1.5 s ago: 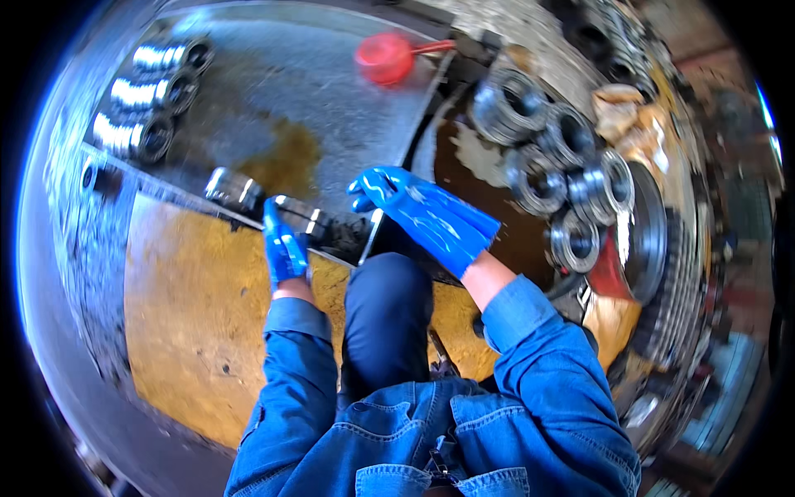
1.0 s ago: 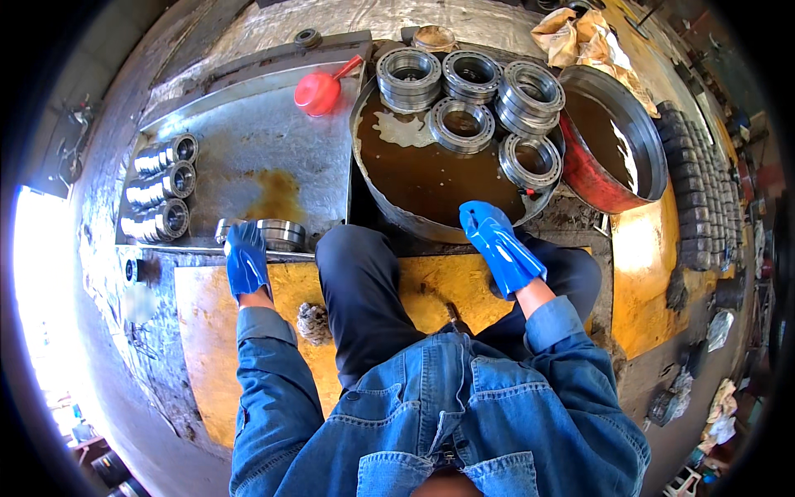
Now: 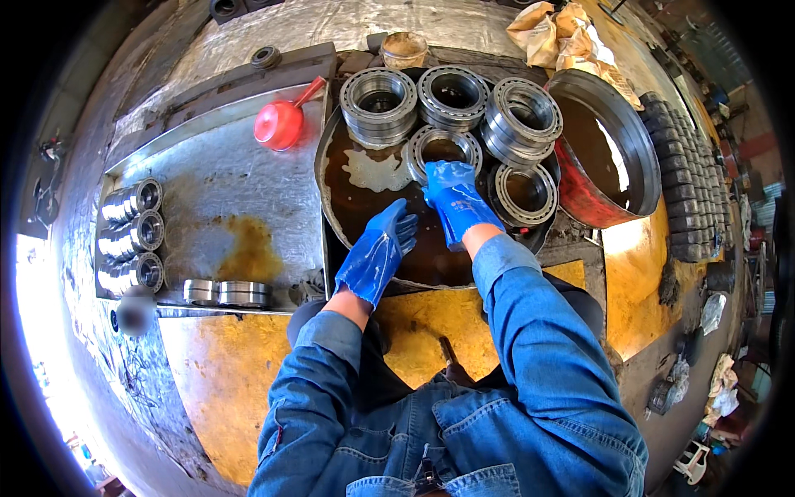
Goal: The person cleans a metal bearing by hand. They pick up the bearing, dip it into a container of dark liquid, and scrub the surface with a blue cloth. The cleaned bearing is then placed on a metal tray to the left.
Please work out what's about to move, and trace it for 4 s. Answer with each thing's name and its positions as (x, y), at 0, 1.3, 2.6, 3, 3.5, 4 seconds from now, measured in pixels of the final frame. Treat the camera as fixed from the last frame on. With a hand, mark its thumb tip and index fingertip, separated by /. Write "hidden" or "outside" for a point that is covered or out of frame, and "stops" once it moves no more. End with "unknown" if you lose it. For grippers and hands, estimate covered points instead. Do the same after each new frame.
steel roller bearing: (443, 154) (414, 225) (400, 220) stops
left hand: (401, 198)/(408, 209) (429, 218)/(415, 207) unknown
right hand: (428, 190)/(434, 175) (401, 257)/(402, 244) (394, 247)/(385, 242) (395, 237)/(387, 241) (392, 238)/(381, 235) (390, 241)/(379, 228)

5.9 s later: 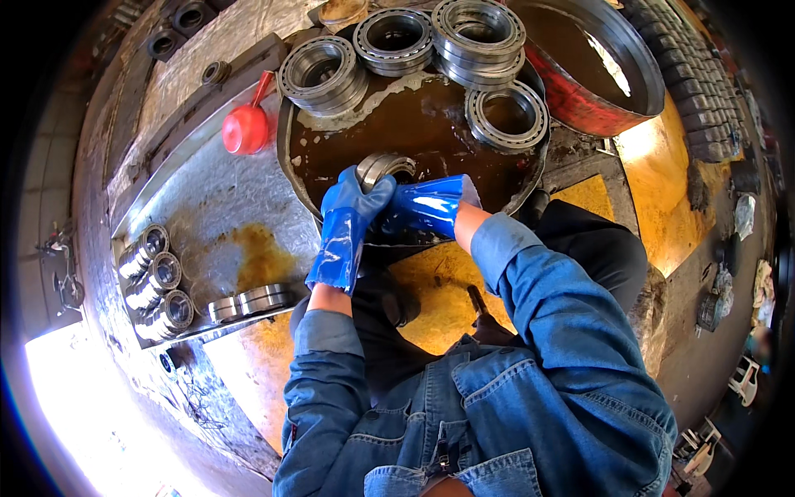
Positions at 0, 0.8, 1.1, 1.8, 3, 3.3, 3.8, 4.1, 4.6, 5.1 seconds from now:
left hand: (390, 181)/(349, 173) (399, 177)/(359, 168) (400, 178)/(361, 168) (400, 176)/(359, 167) (401, 177)/(363, 167) (401, 177)/(360, 169) (401, 177)/(360, 167) (396, 178)/(354, 169) (402, 176)/(361, 168) (398, 166)/(370, 164)
right hand: (385, 218)/(382, 219) (382, 192)/(370, 194) (394, 209)/(383, 206) (386, 207)/(375, 207) (380, 212)/(371, 205) (389, 212)/(386, 211) (385, 206)/(379, 206) (376, 206)/(371, 201) (389, 207)/(382, 208) (437, 203)/(427, 193)

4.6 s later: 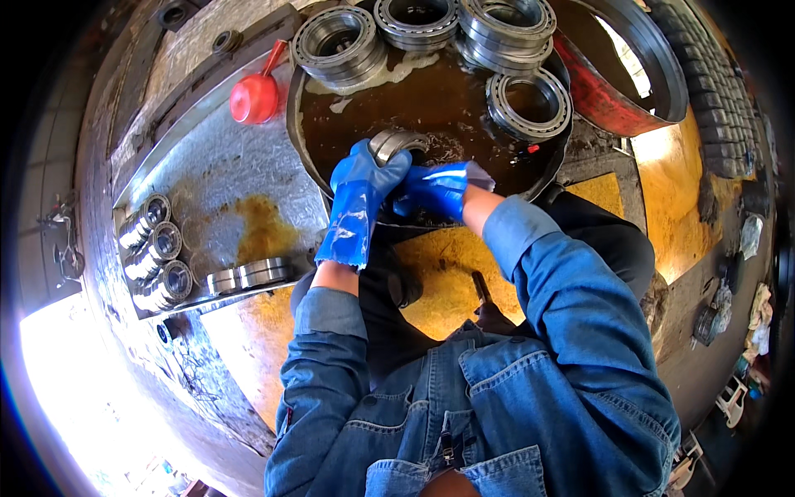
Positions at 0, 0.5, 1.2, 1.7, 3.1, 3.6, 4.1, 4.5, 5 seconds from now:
steel roller bearing: (399, 158) (407, 167) (393, 168) (389, 172) (388, 170) (394, 170) (398, 170) (388, 167) (386, 168)
left hand: (410, 157)/(367, 147) (406, 147)/(377, 144) (403, 165)/(400, 154) (405, 160)/(406, 153) (385, 171)/(351, 153) (382, 167)/(351, 152) (383, 165)/(353, 148) (377, 170)/(347, 152) (374, 171)/(345, 154)
right hand: (395, 188)/(387, 189) (444, 186)/(434, 175) (430, 176)/(426, 175) (398, 160)/(405, 161) (382, 154)/(378, 149) (383, 144)/(377, 145) (382, 144)/(383, 145) (392, 166)/(403, 156) (398, 171)/(412, 156)

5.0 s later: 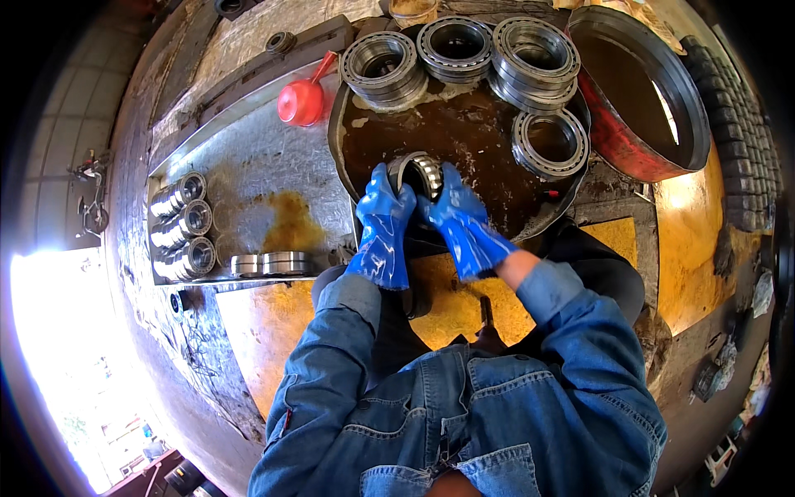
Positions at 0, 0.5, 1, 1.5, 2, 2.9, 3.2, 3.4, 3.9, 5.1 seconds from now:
right hand: (426, 189)/(440, 177) (419, 199)/(443, 172) (424, 188)/(439, 170) (421, 184)/(437, 161) (420, 176)/(432, 152) (411, 167)/(411, 157) (415, 193)/(441, 172) (414, 168)/(431, 150) (416, 172)/(427, 152) (412, 165)/(417, 148)

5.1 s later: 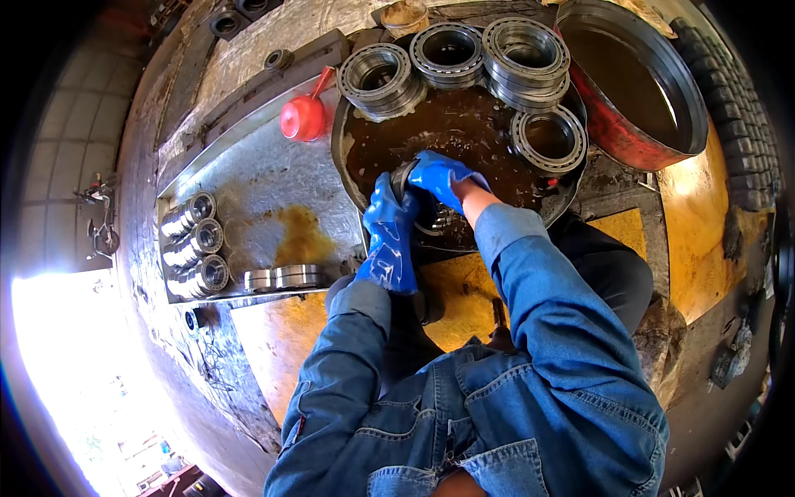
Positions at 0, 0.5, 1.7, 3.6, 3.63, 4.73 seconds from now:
steel roller bearing: (420, 198) (421, 197) (417, 198) (401, 196) (401, 195) (413, 194)
left hand: (410, 189)/(384, 172) (410, 190)/(384, 172) (408, 189)/(383, 172) (389, 160)/(391, 169) (389, 160)/(390, 169) (419, 197)/(399, 156)
right hand: (411, 176)/(414, 158) (412, 176)/(421, 159) (414, 182)/(419, 173) (412, 222)/(407, 210) (413, 223)/(408, 211) (509, 189)/(507, 185)

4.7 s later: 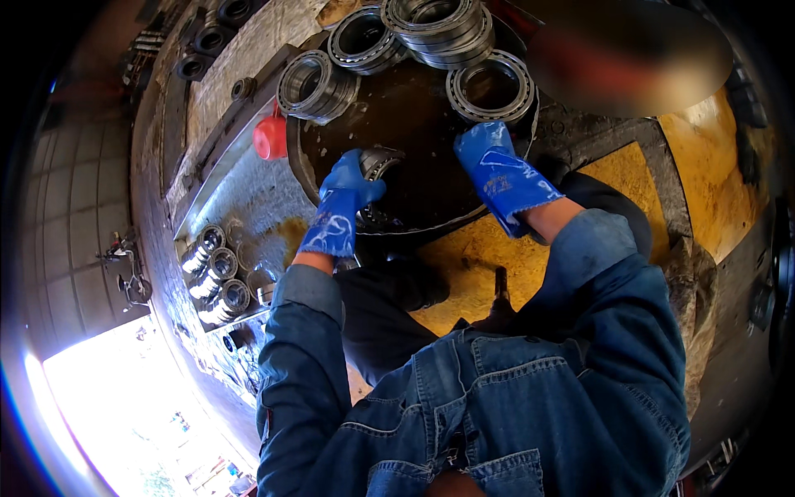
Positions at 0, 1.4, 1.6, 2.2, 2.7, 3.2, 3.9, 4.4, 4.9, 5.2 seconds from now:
steel roller bearing: (376, 183) (385, 179) (372, 190) (375, 185) (356, 211) (368, 193) (387, 181) (381, 190) (388, 179) (364, 195)
brush with red-tipped handle: hidden hidden hidden (433, 127) (371, 161) (422, 151) (432, 127) (417, 115) (434, 129) (420, 139)
left hand: (381, 185)/(356, 150) (448, 198)/(450, 186) (450, 196)/(445, 184) (429, 179)/(420, 159) (385, 210)/(360, 182) (398, 166)/(393, 157) (381, 194)/(371, 165) (407, 173)/(398, 157) (379, 196)/(369, 165) (402, 165)/(397, 159)
right hand: (473, 153)/(473, 150) (460, 122)/(459, 106) (446, 132)/(453, 118) (411, 144)/(417, 157) (359, 164)/(372, 159) (417, 152)/(430, 150) (417, 125)/(419, 143) (416, 112)/(415, 126) (419, 126)/(427, 140) (412, 138)/(432, 142)

